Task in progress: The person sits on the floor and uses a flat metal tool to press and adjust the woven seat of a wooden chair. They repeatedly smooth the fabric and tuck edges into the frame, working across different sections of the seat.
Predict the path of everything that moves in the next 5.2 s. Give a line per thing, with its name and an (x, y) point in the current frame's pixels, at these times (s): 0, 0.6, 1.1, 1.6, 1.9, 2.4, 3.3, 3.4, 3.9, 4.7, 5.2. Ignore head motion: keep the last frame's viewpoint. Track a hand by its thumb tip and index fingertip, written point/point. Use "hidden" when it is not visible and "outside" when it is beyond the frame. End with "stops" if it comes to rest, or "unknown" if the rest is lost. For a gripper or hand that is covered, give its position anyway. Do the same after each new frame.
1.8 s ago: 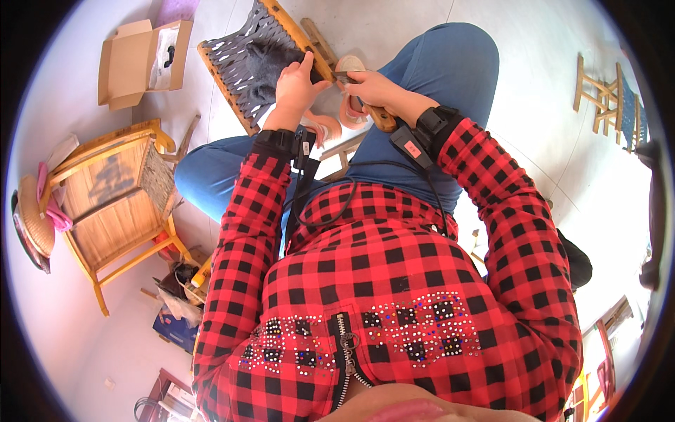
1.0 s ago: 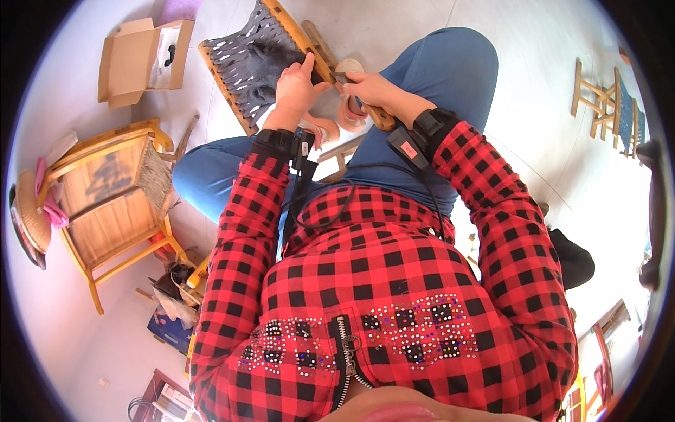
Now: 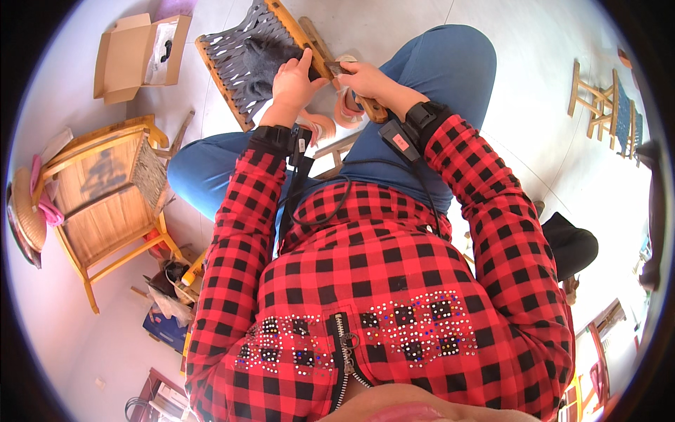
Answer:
metal scraper with wooden handle: (354, 90) (365, 100) (363, 99) (365, 101) (366, 100) (363, 96) (368, 81) (368, 79) stops
dark gray cloth: (270, 63) (270, 63) (270, 62) (270, 62) (271, 63) (271, 62) (285, 64) (286, 64) (283, 64) (269, 63) (281, 66)
left hand: (323, 82)/(308, 50) (324, 81)/(309, 50) (325, 81)/(309, 49) (325, 80)/(310, 48) (326, 80)/(310, 49) (324, 80)/(309, 50) (334, 83)/(341, 73) (335, 87)/(344, 77) (330, 90)/(331, 69) (253, 52)/(264, 50) (335, 89)/(338, 76)
right hand: (339, 80)/(340, 70) (348, 88)/(348, 84) (348, 89)/(348, 84) (348, 90)/(350, 85) (347, 89)/(349, 82) (347, 83)/(349, 73) (352, 63)/(361, 52) (352, 62)/(361, 50) (352, 56)/(362, 44) stops

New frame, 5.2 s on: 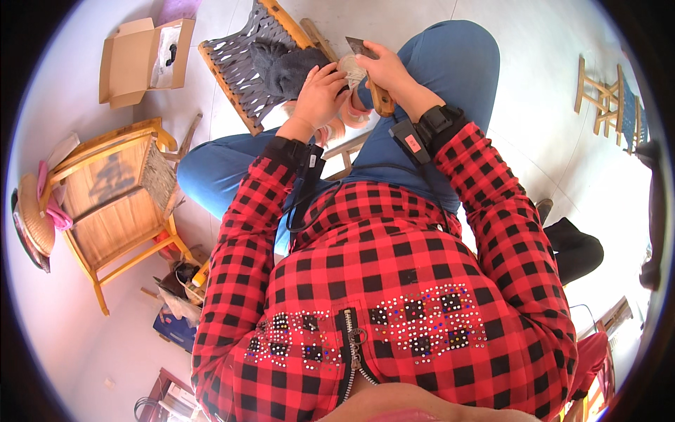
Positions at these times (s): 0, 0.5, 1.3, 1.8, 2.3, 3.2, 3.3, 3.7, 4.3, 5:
metal scraper with wooden handle: (374, 76) (353, 83) (337, 56) (352, 61) (347, 70) (334, 58) (332, 58) (336, 63) (338, 65) (321, 50)
left hand: (342, 91)/(344, 78) (310, 66)/(298, 51) (318, 75)/(303, 59) (324, 80)/(310, 62) (327, 81)/(311, 62) (334, 82)/(308, 61) (333, 84)/(312, 63) (332, 84)/(313, 65) stops
right hand: (355, 57)/(364, 46) (333, 68)/(336, 51) (312, 48)/(317, 34) (329, 54)/(334, 41) (322, 60)/(324, 44) (309, 51)/(311, 34) (309, 51)/(312, 35) (315, 55)/(319, 42) (313, 56)/(316, 42) (303, 50)/(302, 34)

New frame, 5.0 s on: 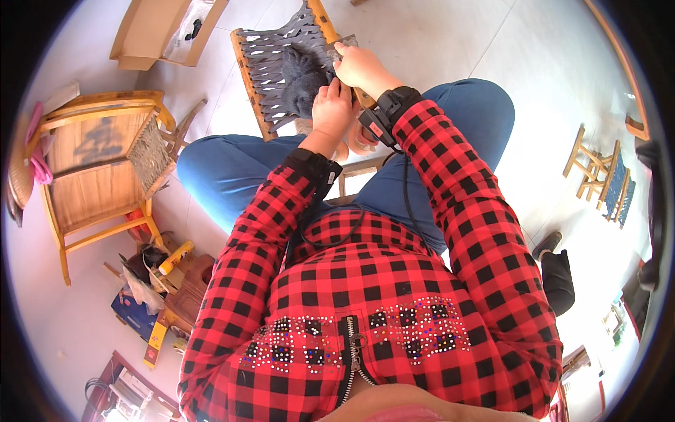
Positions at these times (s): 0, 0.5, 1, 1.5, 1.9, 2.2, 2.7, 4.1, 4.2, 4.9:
metal scraper with wooden handle: (353, 70) (359, 73) (361, 80) (363, 82) (360, 79) stops

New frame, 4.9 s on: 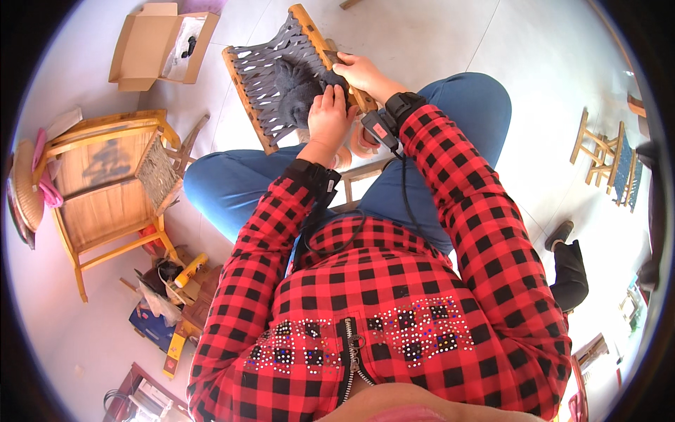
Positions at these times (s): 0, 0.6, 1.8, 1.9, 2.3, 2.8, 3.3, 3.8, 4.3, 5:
metal scraper with wooden handle: (351, 80) (354, 89) (365, 109) (364, 110) (364, 108) (348, 73) (342, 50) (347, 50) (338, 27) (346, 37)
dark gray cloth: (301, 89) (300, 88) (301, 77) (300, 82) (298, 85) (293, 77) (301, 90) stops
left hand: (351, 109)/(338, 87) (345, 108)/(337, 87) (339, 78)/(343, 70) (337, 90)/(346, 82) (291, 61)/(286, 55) (338, 87)/(324, 67) (375, 91)/(364, 70) (380, 100)/(372, 81) (380, 98)/(380, 84) (378, 104)/(379, 90)
right hand: (333, 67)/(339, 54) (336, 68)/(343, 62) (348, 97)/(371, 82) (347, 97)/(370, 82) (348, 93)/(369, 76) (326, 62)/(330, 45) (330, 49)/(332, 44) (331, 46)/(331, 37) (320, 24)/(320, 9) (323, 27)/(330, 14)

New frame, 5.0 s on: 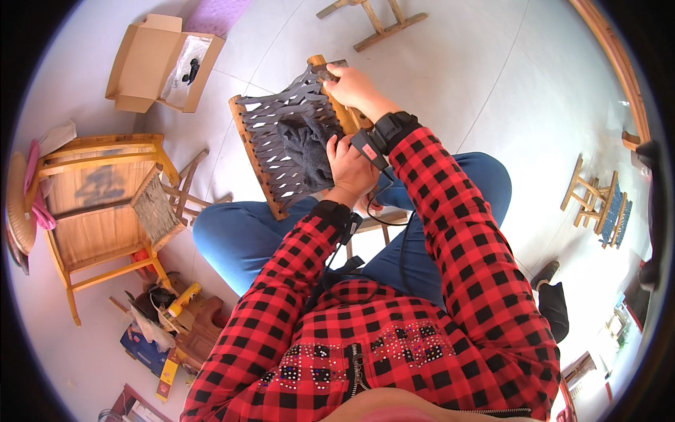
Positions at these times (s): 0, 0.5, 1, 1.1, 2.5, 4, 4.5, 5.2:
metal scraper with wooden handle: (345, 91) (335, 81) (336, 87) (340, 92) (343, 97) (333, 85) (332, 86) (346, 104)
right hand: (325, 81)/(331, 66) (316, 74)/(321, 55) (317, 75)/(322, 61) (320, 79)/(326, 67) (323, 85)/(327, 71) (314, 77)/(319, 61) (313, 78)/(318, 61) (328, 94)/(332, 81)

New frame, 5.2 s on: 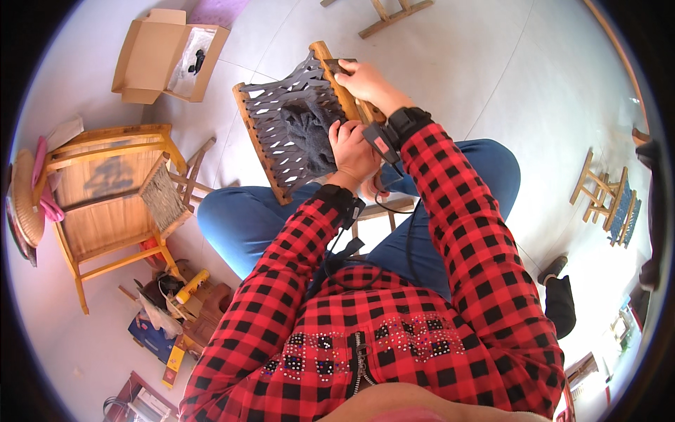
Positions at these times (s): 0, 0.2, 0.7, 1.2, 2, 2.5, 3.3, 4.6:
metal scraper with wooden handle: (354, 88) (358, 93) (351, 92) (351, 90) (347, 80) (350, 86) (357, 87) (368, 137)
left hand: (377, 144)/(375, 132) (379, 146)/(374, 136) (379, 146)/(375, 136) (382, 147)/(377, 135) (377, 146)/(378, 135) (378, 147)/(376, 135) (379, 147)/(377, 135) (300, 95)/(295, 98)
right hand: (335, 78)/(340, 64) (338, 82)/(342, 66) (333, 87)/(335, 71) (330, 87)/(331, 65) (326, 73)/(331, 58) (327, 74)/(333, 59) (337, 73)/(343, 62) (350, 135)/(373, 106)

